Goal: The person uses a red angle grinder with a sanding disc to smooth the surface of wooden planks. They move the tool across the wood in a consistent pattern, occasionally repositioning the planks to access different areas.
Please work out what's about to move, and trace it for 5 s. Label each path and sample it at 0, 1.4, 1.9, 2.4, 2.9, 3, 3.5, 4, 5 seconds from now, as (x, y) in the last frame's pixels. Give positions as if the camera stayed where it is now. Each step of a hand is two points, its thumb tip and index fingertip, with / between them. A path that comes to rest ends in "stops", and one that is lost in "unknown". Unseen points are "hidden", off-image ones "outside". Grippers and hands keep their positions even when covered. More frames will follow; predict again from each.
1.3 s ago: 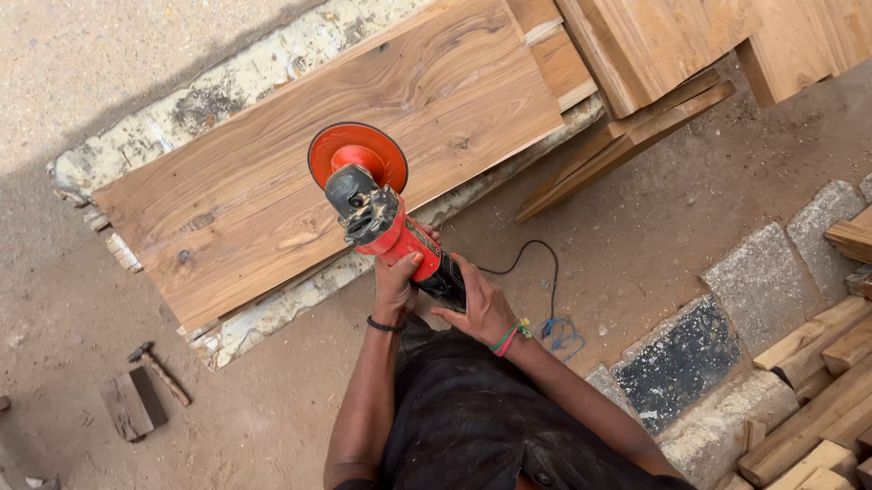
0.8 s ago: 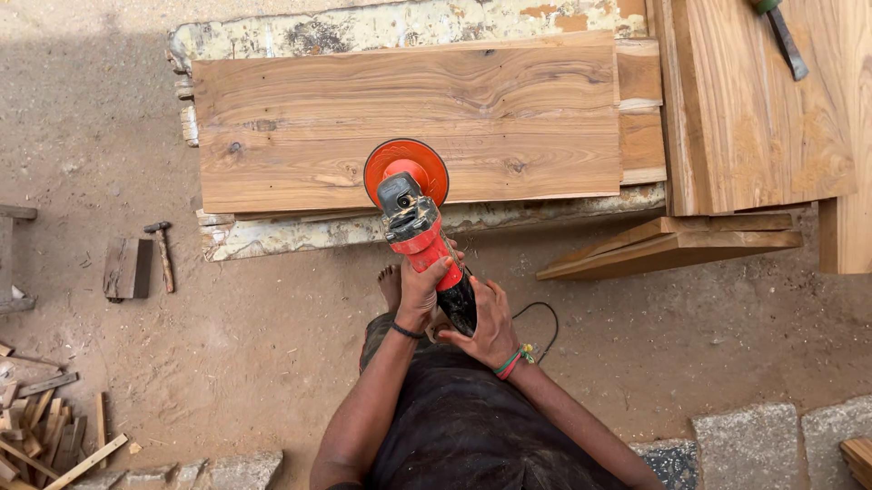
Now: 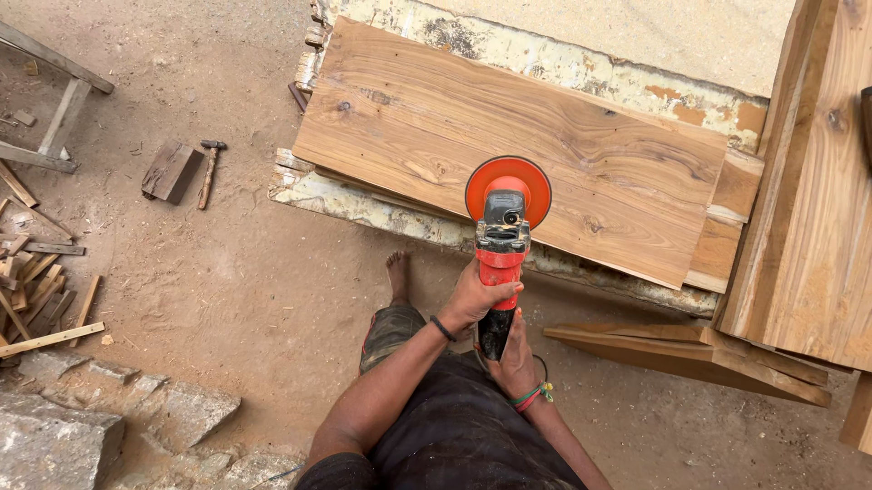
red angle grinder with sanding disc: (501, 250) (376, 128) (374, 138) (378, 120) (375, 119) (380, 119) (400, 133) (415, 145) (494, 176)
left hand: (519, 287)/(513, 261) (399, 140)/(397, 148) (392, 146)/(395, 154) (404, 141)/(395, 140) (399, 134)/(397, 136) (403, 136)/(400, 137) (418, 148)/(414, 147) (436, 163)/(430, 156) (518, 203)/(497, 185)
right hand: (476, 345)/(518, 310) (381, 200)/(408, 151) (391, 213)/(414, 168) (381, 194)/(406, 147) (379, 191)/(405, 147) (378, 189)/(403, 143) (396, 208)/(432, 165) (405, 218)/(446, 173) (543, 239)/(569, 208)

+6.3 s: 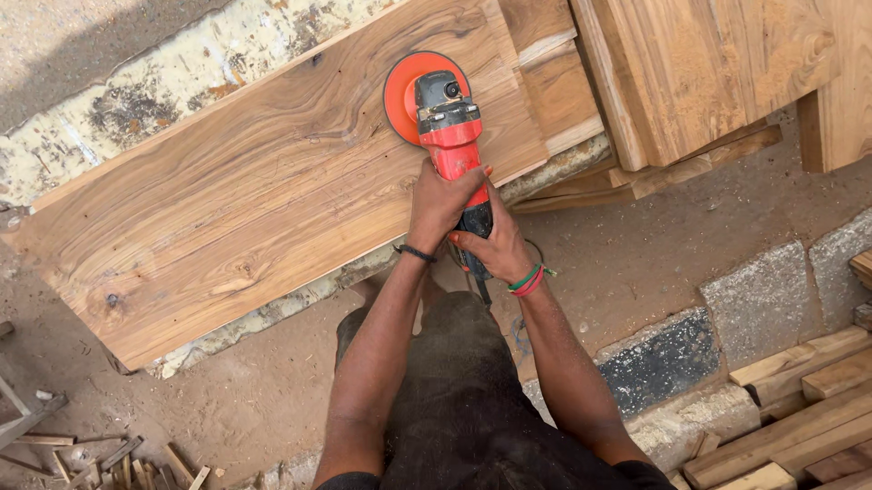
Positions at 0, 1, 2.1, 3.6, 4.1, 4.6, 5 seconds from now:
red angle grinder with sanding disc: (451, 139) (297, 235) (153, 327) (155, 308) (189, 286) (120, 309) (175, 280)
left hand: (483, 168)/(452, 160) (334, 258)/(313, 244) (190, 334)/(184, 323) (191, 307)/(188, 298) (220, 291)/(224, 279) (153, 306)/(160, 297) (204, 283)/(209, 274)
right hand: (452, 236)/(474, 177) (319, 324)/(330, 257) (205, 394)/(197, 326) (223, 364)/(203, 297) (253, 349)/(236, 281) (200, 357)/(174, 292) (247, 341)/(229, 271)

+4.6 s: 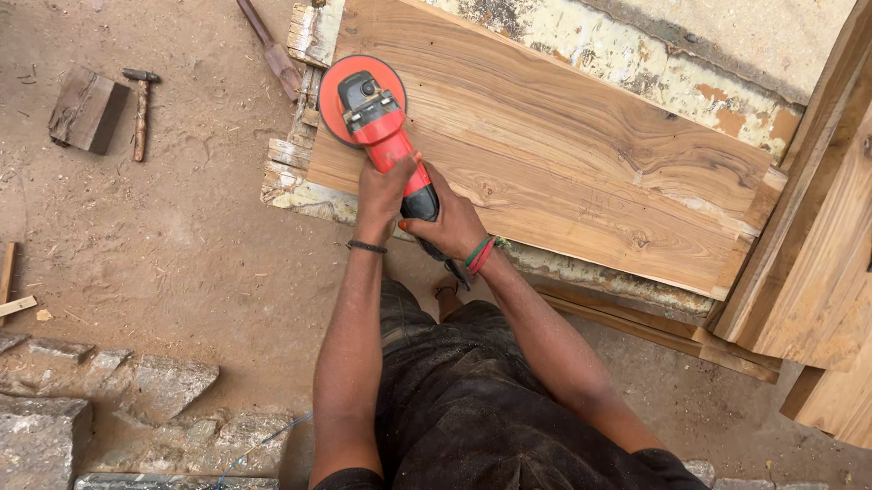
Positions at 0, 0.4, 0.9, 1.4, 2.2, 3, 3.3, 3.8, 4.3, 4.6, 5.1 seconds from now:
red angle grinder with sanding disc: (380, 131) (458, 156) (560, 191) (647, 219) (766, 258) (721, 252) (740, 254) (651, 229) (404, 167) (419, 159) (585, 217)
left hand: (417, 156)/(409, 152) (492, 183)/(482, 176) (590, 227)/(575, 217) (675, 255)/(651, 240) (784, 298)/(756, 276) (729, 288)/(694, 262) (749, 292)/(720, 272) (676, 271)/(638, 244) (433, 199)/(419, 186) (445, 194)/(430, 172) (604, 253)/(583, 237)
right hand: (405, 229)/(427, 160) (469, 252)/(499, 188) (554, 287)/(590, 232) (625, 304)/(664, 255) (733, 332)/(761, 299) (687, 315)/(730, 286) (709, 323)/(726, 291) (620, 309)/(638, 274) (423, 268)/(451, 203) (438, 263)/(467, 192) (562, 302)/(610, 252)

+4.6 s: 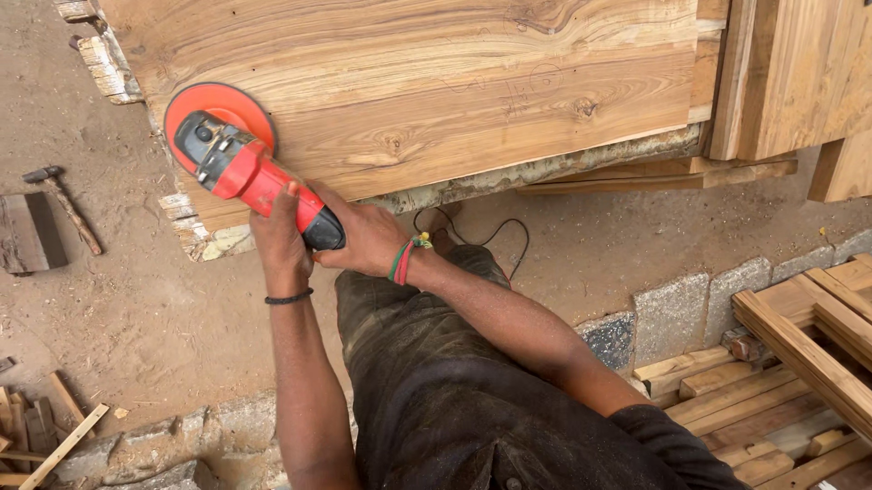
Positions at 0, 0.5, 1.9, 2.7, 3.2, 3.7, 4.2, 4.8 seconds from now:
red angle grinder with sanding disc: (241, 167) (452, 136) (215, 172) (572, 117) (713, 115) (573, 112) (302, 175) (346, 158)
left hand: (293, 187)/(276, 168) (488, 165)/(467, 154) (273, 193)/(260, 183) (606, 150)/(580, 134) (724, 156)/(673, 140) (604, 147)/(565, 131) (351, 203)/(319, 193) (398, 192)/(355, 164)
right hand: (318, 259)/(313, 175) (465, 236)/(494, 161) (295, 267)/(289, 184) (568, 211)/(603, 146) (675, 193)/(696, 159) (553, 209)/(571, 168) (346, 277)/(359, 199) (375, 264)/(396, 180)

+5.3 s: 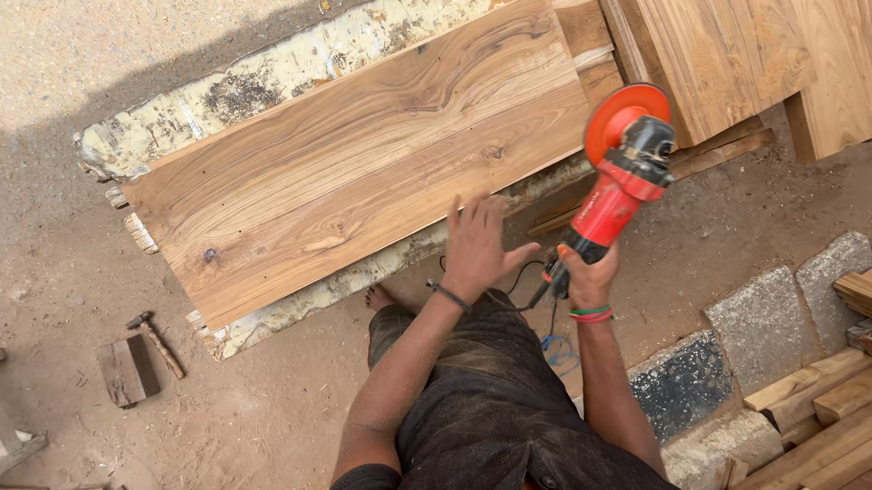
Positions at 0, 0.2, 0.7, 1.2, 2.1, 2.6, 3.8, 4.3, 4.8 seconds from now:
red angle grinder with sanding disc: (625, 181) (731, 208) (685, 168) (641, 219) (637, 223) (658, 222) (683, 264) (705, 271) (675, 280)
wide wooden plank with knots: (361, 158) (373, 153) (353, 164) (341, 133) (330, 130) (321, 149) (359, 70) (349, 100) (328, 130)
left hand: (536, 249)/(500, 195) (452, 236)/(415, 169) (397, 228)/(392, 203) (348, 91)/(300, 47) (363, 152)/(322, 109) (347, 232)/(339, 191) (290, 44)/(262, 12) (357, 47)/(339, 48) (320, 66)/(275, 64)
right hand: (563, 243)/(592, 217) (648, 252)/(683, 236) (614, 226)/(646, 205) (585, 267)/(612, 251) (575, 263)/(607, 252) (595, 267)/(622, 259) (611, 291)/(632, 289) (626, 293)/(652, 290) (601, 296)/(629, 294)

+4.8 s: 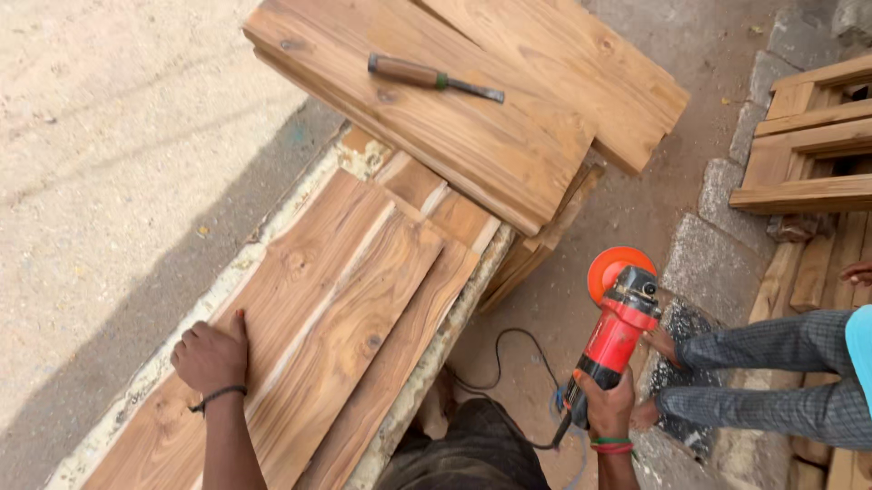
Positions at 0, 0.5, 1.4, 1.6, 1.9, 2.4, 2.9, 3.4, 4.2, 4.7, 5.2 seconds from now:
red angle grinder with sanding disc: (625, 314) (588, 282) (675, 292) (680, 297) (626, 296) (585, 289) (470, 291) outside outside outside (405, 343)
wide wooden plank with knots: (266, 374) (269, 368) (328, 243) (328, 243) (262, 290) (231, 373) (317, 353) stops
left hand: (241, 312)/(203, 333) (228, 316)/(199, 325) outside (525, 46)/(511, 14) (312, 154)/(269, 159) (339, 216)/(308, 206) (485, 382)/(474, 346) outside outside outside (451, 340)/(435, 339)
right hand: (577, 363)/(598, 346) (550, 342)/(569, 322) (627, 339)/(648, 329) (626, 342)/(647, 333) (595, 352)/(613, 335) (570, 360)/(587, 332) (493, 371)/(488, 323) outside outside outside/(342, 468) (472, 380)/(450, 332)

